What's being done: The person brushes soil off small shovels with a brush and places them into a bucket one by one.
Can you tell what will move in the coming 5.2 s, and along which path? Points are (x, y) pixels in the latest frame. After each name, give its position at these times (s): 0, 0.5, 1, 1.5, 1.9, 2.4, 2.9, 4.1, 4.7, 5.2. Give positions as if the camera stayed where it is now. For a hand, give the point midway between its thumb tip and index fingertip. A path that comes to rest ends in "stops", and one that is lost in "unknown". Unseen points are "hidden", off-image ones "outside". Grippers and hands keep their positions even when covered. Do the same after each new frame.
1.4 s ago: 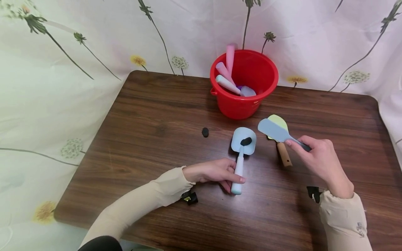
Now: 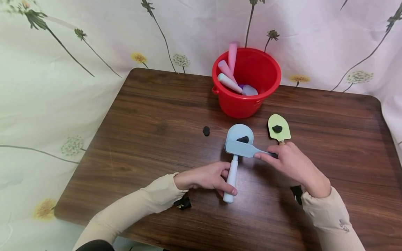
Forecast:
blue-gray brush: (249, 150) (250, 146) (252, 138) (255, 134) (256, 134) (248, 149) (258, 134) (255, 137) (250, 156) (250, 147)
black soil lump: (243, 139) (244, 136) (246, 129) hidden hidden hidden hidden hidden hidden hidden
right hand: (255, 161) (257, 155) (255, 148) (259, 145) (259, 145) (256, 157) (263, 145) (259, 146) (258, 163) (257, 157)

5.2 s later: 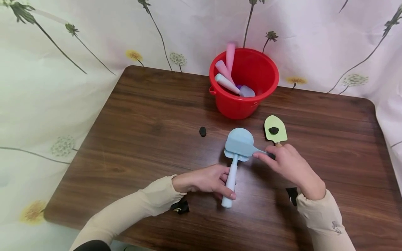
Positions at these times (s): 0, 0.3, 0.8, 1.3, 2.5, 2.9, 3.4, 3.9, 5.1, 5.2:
blue-gray brush: (247, 149) (252, 134) (248, 149) (247, 148) (244, 149) (249, 135) (242, 155) (249, 140) (246, 147) (248, 144)
right hand: (254, 160) (256, 149) (254, 160) (254, 160) (251, 161) (256, 147) (250, 164) (256, 153) (252, 158) (254, 155)

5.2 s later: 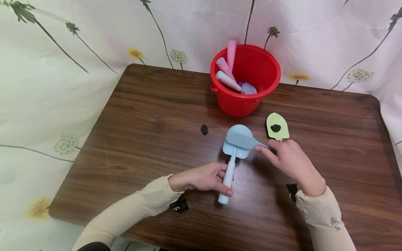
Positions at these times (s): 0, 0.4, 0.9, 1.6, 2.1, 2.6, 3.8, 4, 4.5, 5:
light blue toy shovel: (234, 156) (234, 156) (233, 156) (237, 154) (239, 149) (234, 155) (237, 160) (238, 156) (238, 155) (236, 157)
blue-gray brush: (249, 142) (253, 133) (249, 147) (267, 125) (264, 134) (251, 151) (242, 152) (245, 147) (257, 128) (243, 148)
left hand: (223, 189) (225, 188) (224, 186) (223, 177) (224, 164) (225, 171) (229, 179) (228, 178) (227, 179) (228, 176)
right hand: (256, 153) (258, 148) (255, 159) (267, 140) (266, 150) (254, 163) (249, 162) (249, 159) (260, 147) (246, 157)

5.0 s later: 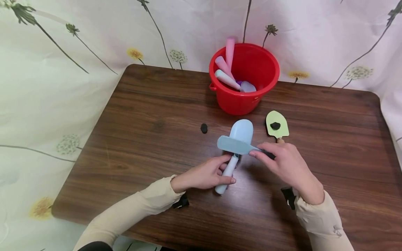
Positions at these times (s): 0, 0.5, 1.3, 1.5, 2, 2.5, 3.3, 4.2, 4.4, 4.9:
light blue toy shovel: (236, 155) (238, 153) (237, 152) (239, 153) (234, 157) (237, 154) (233, 154) (233, 146) (232, 152) (239, 156)
blue-gray brush: (242, 146) (262, 123) (251, 134) (260, 126) (242, 150) (258, 128) (250, 148) (251, 154) (255, 149) (260, 129)
right hand: (245, 155) (259, 136) (248, 142) (256, 136) (241, 156) (253, 138) (249, 154) (250, 160) (253, 156) (258, 142)

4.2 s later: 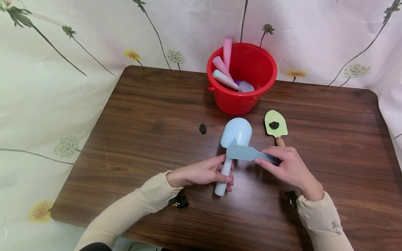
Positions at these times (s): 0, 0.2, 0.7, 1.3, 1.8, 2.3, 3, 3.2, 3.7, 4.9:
light blue toy shovel: (232, 146) (231, 152) (238, 156) (239, 157) (235, 154) (235, 156) (232, 146) (232, 154) (237, 124) (235, 84)
blue-gray brush: (250, 153) (253, 149) (258, 129) (248, 143) (250, 140) (253, 138) (250, 153) (258, 145) (286, 125) (290, 126)
left hand: (223, 174) (222, 176) (224, 180) (225, 181) (223, 180) (222, 181) (222, 175) (219, 179) (222, 144) (213, 88)
right hand: (249, 160) (251, 156) (256, 142) (249, 151) (250, 149) (252, 145) (250, 158) (257, 150) (283, 134) (287, 135)

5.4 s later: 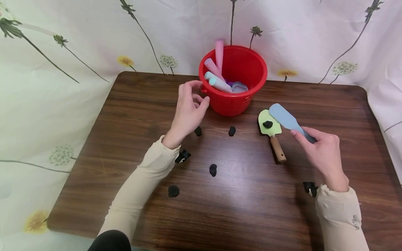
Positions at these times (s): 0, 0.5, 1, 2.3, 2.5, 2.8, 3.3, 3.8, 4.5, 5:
blue-gray brush: (290, 121) (293, 112) (290, 111) (286, 119) (282, 122) (272, 131) (254, 148) (248, 154) (249, 152) (253, 142)
green shovel with wooden handle: (271, 135) (271, 135) (271, 135) (267, 146) (257, 150) (245, 157) (238, 157) (239, 160) (239, 163) (240, 164)
black soil lump: (268, 124) (268, 124) (268, 124) (264, 135) (253, 137) (242, 143) (231, 142) (239, 144) (240, 143) (245, 132)
left hand: (198, 91) (230, 122) (267, 155) (264, 168) (256, 174) (242, 177) (234, 178) (234, 181) (232, 187) (233, 191)
right hand: (287, 130) (290, 122) (286, 120) (283, 128) (281, 130) (271, 140) (254, 156) (249, 162) (250, 157) (254, 148)

